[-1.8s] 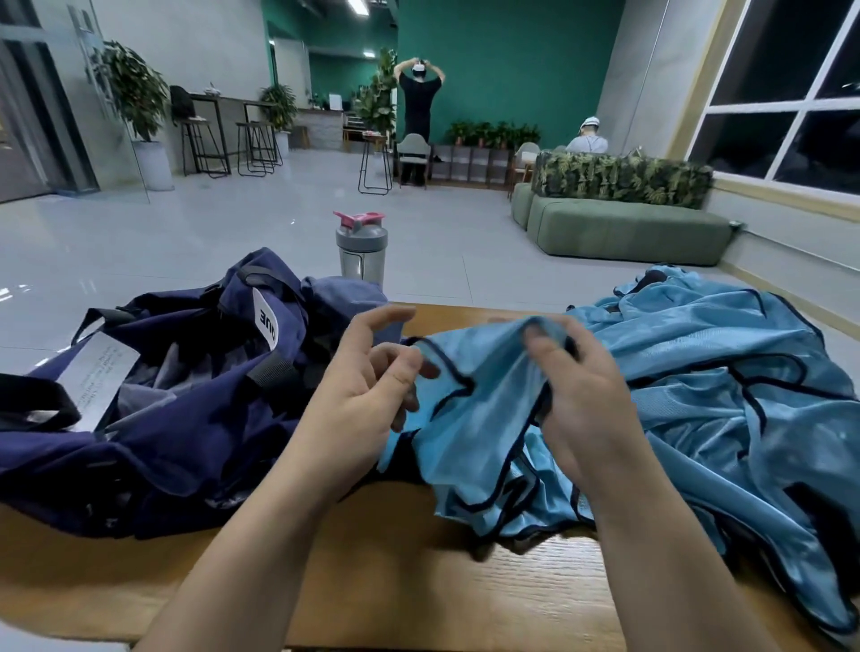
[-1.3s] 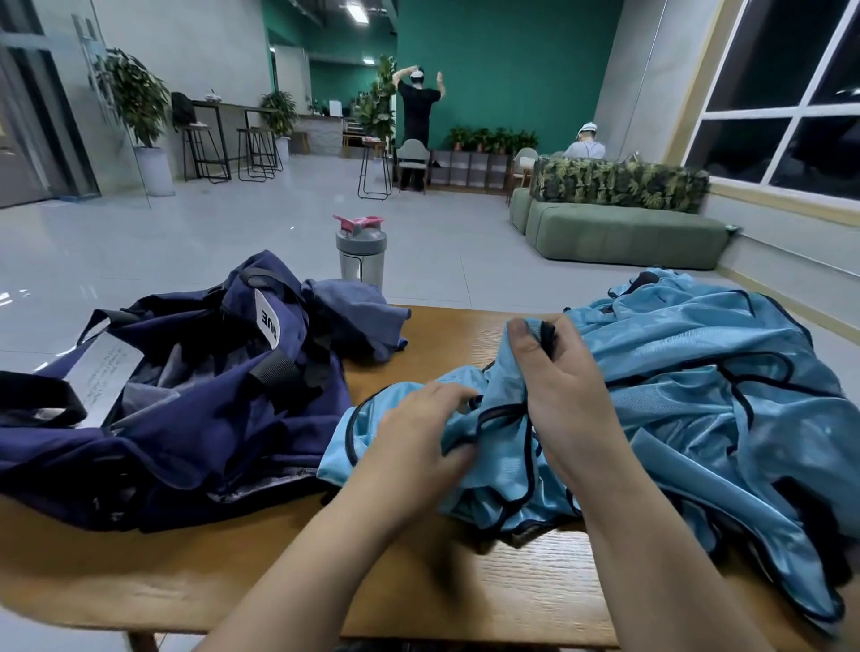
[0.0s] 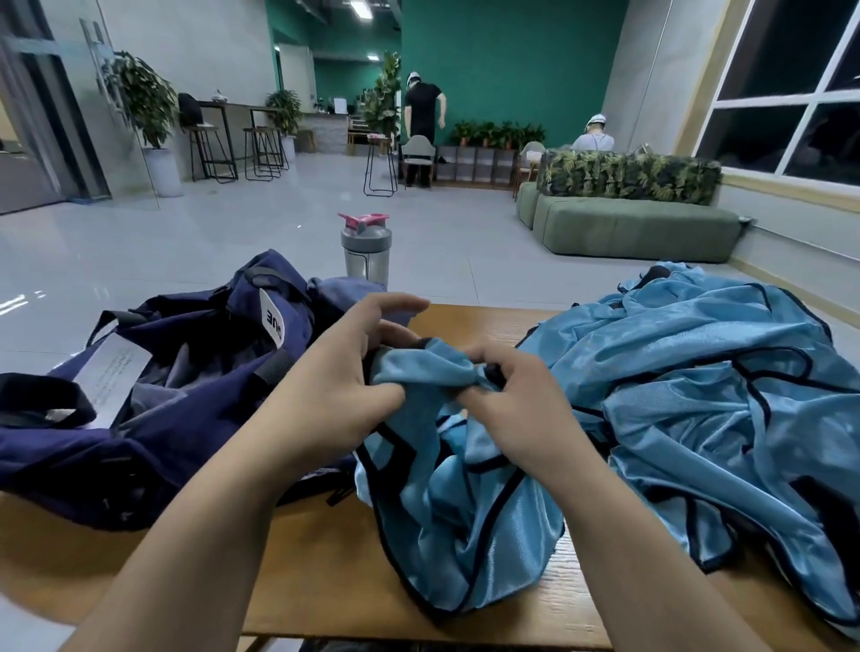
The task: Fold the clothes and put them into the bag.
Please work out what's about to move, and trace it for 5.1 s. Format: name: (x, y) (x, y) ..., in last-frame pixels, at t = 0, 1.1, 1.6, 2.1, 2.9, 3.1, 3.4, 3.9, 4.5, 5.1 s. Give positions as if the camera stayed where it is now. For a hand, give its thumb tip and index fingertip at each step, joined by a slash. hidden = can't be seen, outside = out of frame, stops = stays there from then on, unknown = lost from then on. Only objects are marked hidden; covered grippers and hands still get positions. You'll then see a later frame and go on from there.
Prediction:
light blue sports bib with black trim: (457, 484) (473, 483) (464, 477) (478, 475) (447, 418) (455, 446) (459, 471) (454, 489) (464, 495) (488, 513)
left hand: (393, 385)/(432, 306) (500, 438)/(477, 412) (401, 359)/(393, 354) (486, 398)/(491, 401) (391, 254)/(378, 137) (376, 330)/(370, 234) (419, 376)/(429, 329) (432, 404)/(426, 368) (419, 405)/(430, 380) (430, 458)/(491, 422)
right hand: (440, 387)/(433, 358) (497, 372)/(511, 370) (467, 317)/(450, 363) (485, 359)/(480, 350) (441, 308)/(429, 288) (473, 330)/(473, 301) (479, 332)/(502, 332) (444, 409)/(442, 356) (476, 392)/(461, 378) (470, 371)/(472, 387)

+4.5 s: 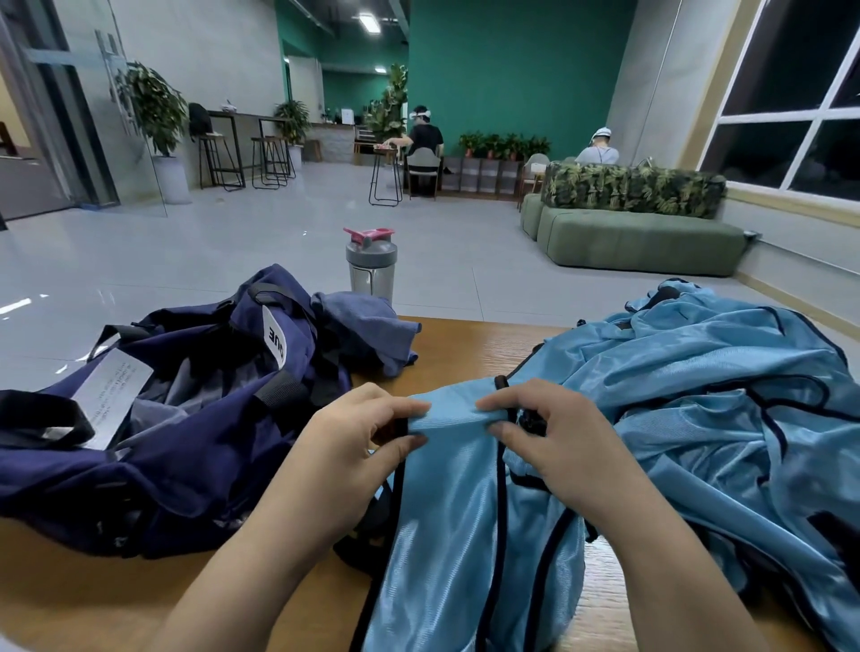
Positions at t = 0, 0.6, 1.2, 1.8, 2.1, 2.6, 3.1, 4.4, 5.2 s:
light blue sports bib with black trim: (470, 531) (496, 557) (502, 544) (492, 528) (500, 520) (502, 546) (501, 529) (463, 262) (522, 202)
left hand: (424, 435)/(436, 408) (436, 496)/(501, 463) (519, 446)/(532, 463) (462, 413)/(464, 431) (448, 409)/(483, 405) (501, 415)/(484, 425) (495, 458)/(459, 450) outside outside/(454, 6)
right hand: (483, 420)/(468, 406) (478, 401)/(480, 418) (549, 343)/(510, 362) (530, 398)/(515, 403) (541, 374)/(543, 378) (509, 410)/(491, 402) (546, 405)/(524, 399) outside outside

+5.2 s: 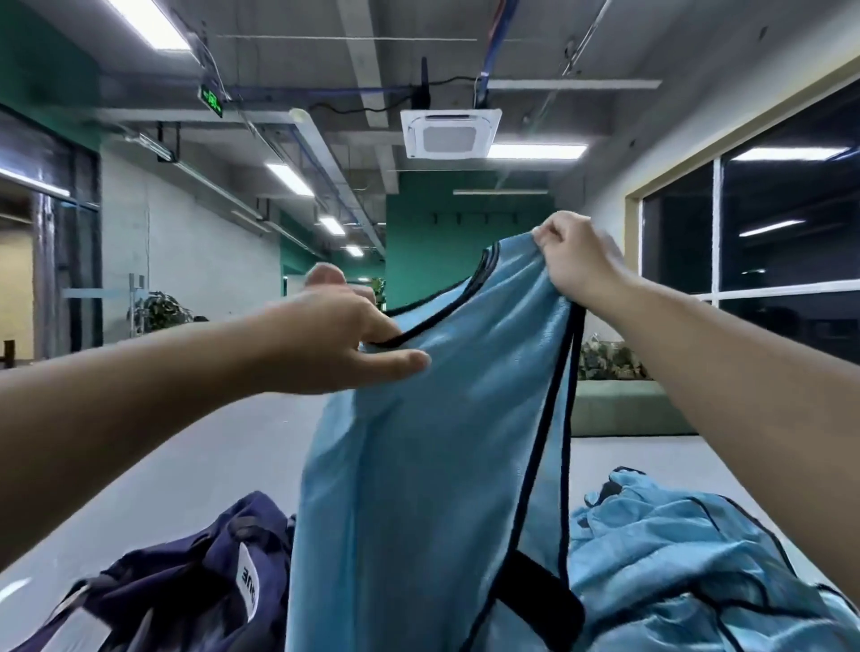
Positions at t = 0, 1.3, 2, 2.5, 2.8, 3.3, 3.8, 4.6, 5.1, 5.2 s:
light blue sports bib with black trim: (443, 470) (504, 414) (439, 632) outside outside outside outside outside outside outside
left hand: (444, 356)/(387, 373) (400, 183)/(425, 162) (362, 591)/(397, 589) (352, 619)/(384, 604) (363, 616)/(384, 607) (390, 619)/(376, 635) (380, 590)/(392, 582) (351, 595)/(360, 599) outside/(359, 635) outside
right hand: (537, 219)/(531, 242) (594, 58)/(590, 82) (500, 467)/(486, 464) (471, 564)/(455, 558) (452, 631)/(446, 591) (463, 637)/(488, 640) (488, 580)/(494, 568) (490, 580)/(485, 571) outside outside

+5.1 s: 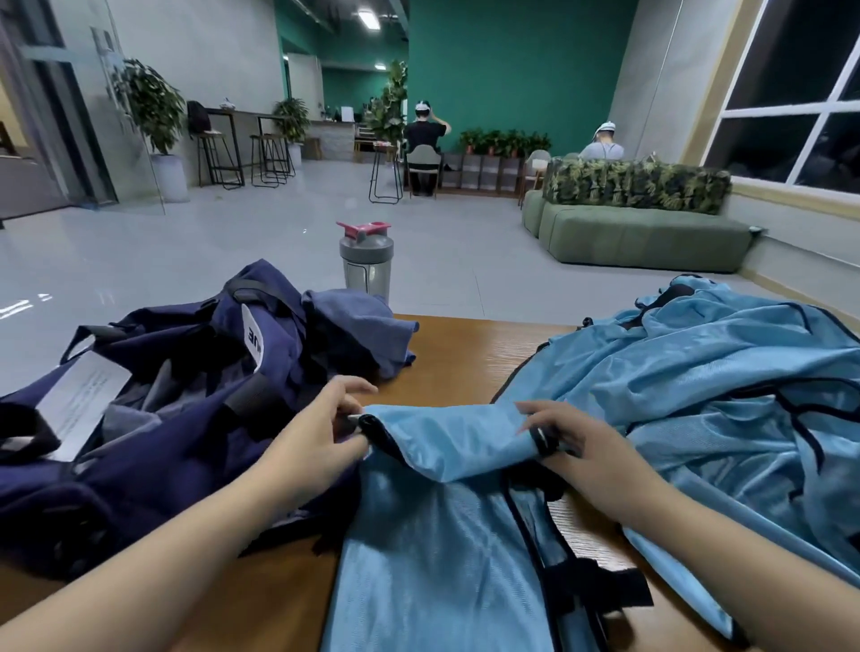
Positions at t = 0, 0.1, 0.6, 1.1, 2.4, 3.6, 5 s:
light blue sports bib with black trim: (450, 524) (451, 549) (457, 588) (459, 578) (480, 561) (474, 515) (449, 497)
left hand: (367, 441)/(379, 402) (356, 495)/(382, 471) (392, 592)/(361, 585) (449, 484)/(444, 455) (374, 524)/(386, 503) (419, 587)/(449, 546) (217, 417)/(188, 389)
right hand: (528, 457)/(513, 442) (544, 509)/(516, 487) (555, 610)/(520, 544) (481, 475)/(477, 457) (574, 546)/(573, 502) (538, 510)/(523, 512) (407, 447)/(408, 426)

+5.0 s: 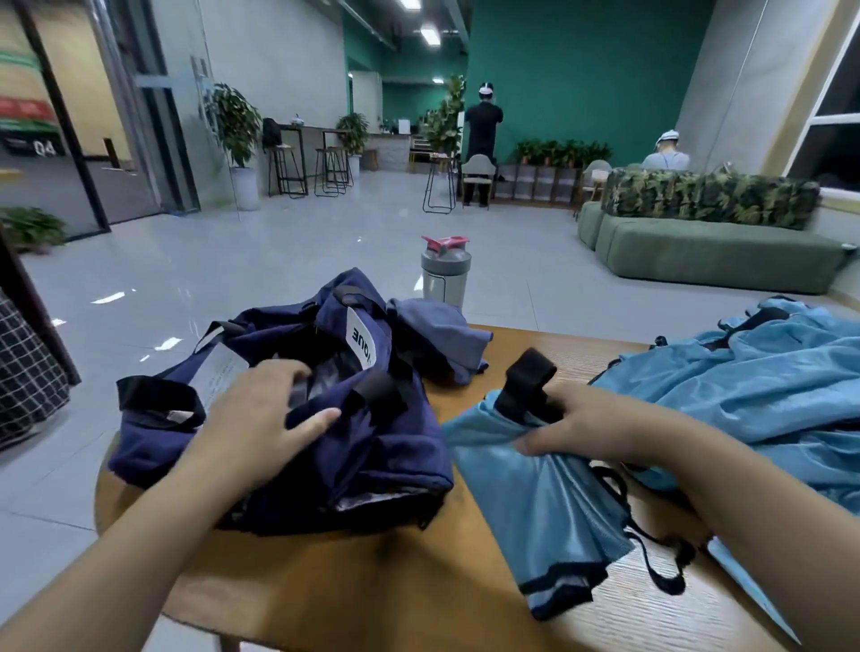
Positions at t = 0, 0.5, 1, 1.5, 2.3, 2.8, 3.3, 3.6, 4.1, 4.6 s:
light blue sports bib with black trim: (544, 491) (410, 350) (395, 378) (427, 407) (375, 409) (334, 391) (321, 389) (311, 394) (326, 401) (326, 401)
navy duffel bag: (302, 410) (315, 442) (372, 485) (378, 470) (374, 476) (374, 465) (362, 448) (365, 447) (382, 466) (365, 468)
left hand: (341, 402)/(312, 377) (437, 500)/(442, 477) (322, 379)/(333, 371) (302, 373)/(331, 344) (303, 380)/(326, 360) (311, 393)/(311, 349) (285, 372)/(313, 323) (301, 388)/(312, 337) (315, 413)/(345, 383) (462, 414)/(480, 369)
right hand: (506, 442)/(503, 424) (462, 314)/(445, 320) (441, 351)/(426, 340) (469, 393)/(457, 386) (408, 389)/(408, 392) (373, 384)/(369, 386) (357, 397)/(365, 395) (313, 394)/(341, 393) (356, 416)/(343, 388) (527, 395)/(506, 383)

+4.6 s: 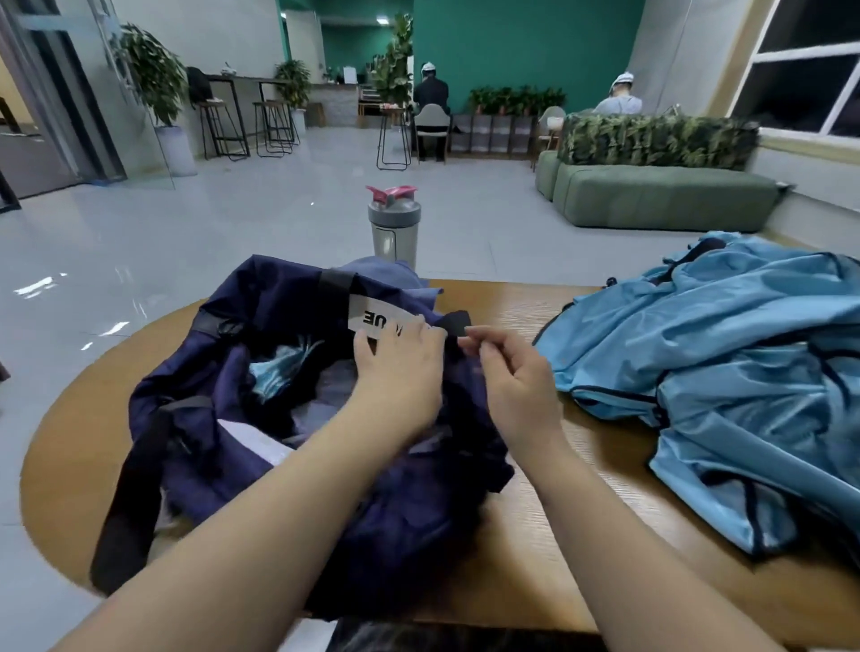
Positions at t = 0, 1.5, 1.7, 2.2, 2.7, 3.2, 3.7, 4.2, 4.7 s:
navy duffel bag: (316, 430) (331, 431) (298, 439) stops
light blue sports bib with black trim: hidden outside (842, 438) (645, 426) (536, 446) (550, 457) (530, 447) (499, 428) (531, 452)
left hand: (421, 369)/(437, 322) (464, 425)/(455, 382) (594, 442)/(534, 357) (504, 315)/(522, 308) (445, 347)/(416, 288) (449, 427)/(493, 377) (480, 439)/(497, 431) (386, 320)/(405, 322) (504, 494)/(499, 390)
right hand: (483, 342)/(461, 331) (749, 348)/(778, 314) (616, 346)/(609, 306) (610, 416)/(625, 361) (604, 445)/(605, 462) (601, 373)/(583, 402) (544, 466)/(560, 409) (596, 419)/(582, 425) (601, 398)/(632, 359)

